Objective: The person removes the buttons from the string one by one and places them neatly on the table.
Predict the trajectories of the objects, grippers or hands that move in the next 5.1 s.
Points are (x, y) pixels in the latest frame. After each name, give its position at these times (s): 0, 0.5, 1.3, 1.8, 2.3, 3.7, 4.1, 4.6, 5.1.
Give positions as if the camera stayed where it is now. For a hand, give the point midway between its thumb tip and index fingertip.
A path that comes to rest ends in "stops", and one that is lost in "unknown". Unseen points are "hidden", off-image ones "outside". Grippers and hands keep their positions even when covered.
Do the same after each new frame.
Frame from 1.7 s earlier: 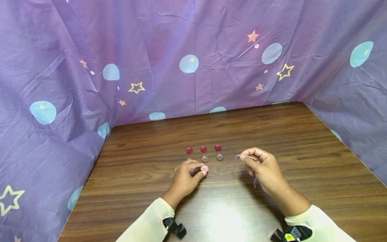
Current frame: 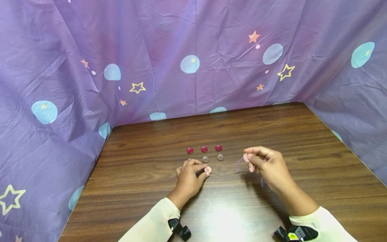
left hand: (214, 168) (214, 168) (214, 167) (213, 167) (213, 167) (214, 164) (221, 164) (231, 162) (240, 160)

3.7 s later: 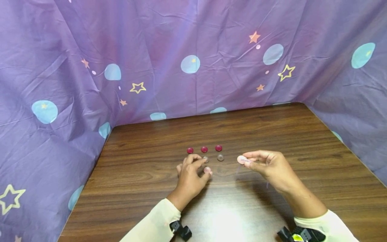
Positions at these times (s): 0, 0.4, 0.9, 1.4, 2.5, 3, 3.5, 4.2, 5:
purple string: (248, 161) (247, 160) (247, 161) (247, 161) (248, 161) (246, 162) (245, 161) (249, 157) (257, 150)
left hand: (214, 164) (221, 165) (231, 163) (240, 160) (247, 162) (247, 164) (246, 165) (244, 165) (243, 165)
right hand: (247, 159) (246, 159) (246, 159) (245, 159) (247, 160) (247, 161) (249, 159) (254, 155) (261, 149)

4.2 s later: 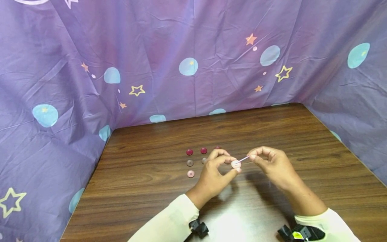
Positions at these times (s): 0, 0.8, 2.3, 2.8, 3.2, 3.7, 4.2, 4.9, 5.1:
light pink button: (236, 164) (234, 165) (224, 165) (221, 165) (220, 167) stops
purple string: (248, 157) (255, 151) (260, 146) stops
left hand: (243, 165) (241, 166) (230, 165) (228, 164) (227, 166) stops
right hand: (253, 155) (259, 149) (264, 146) stops

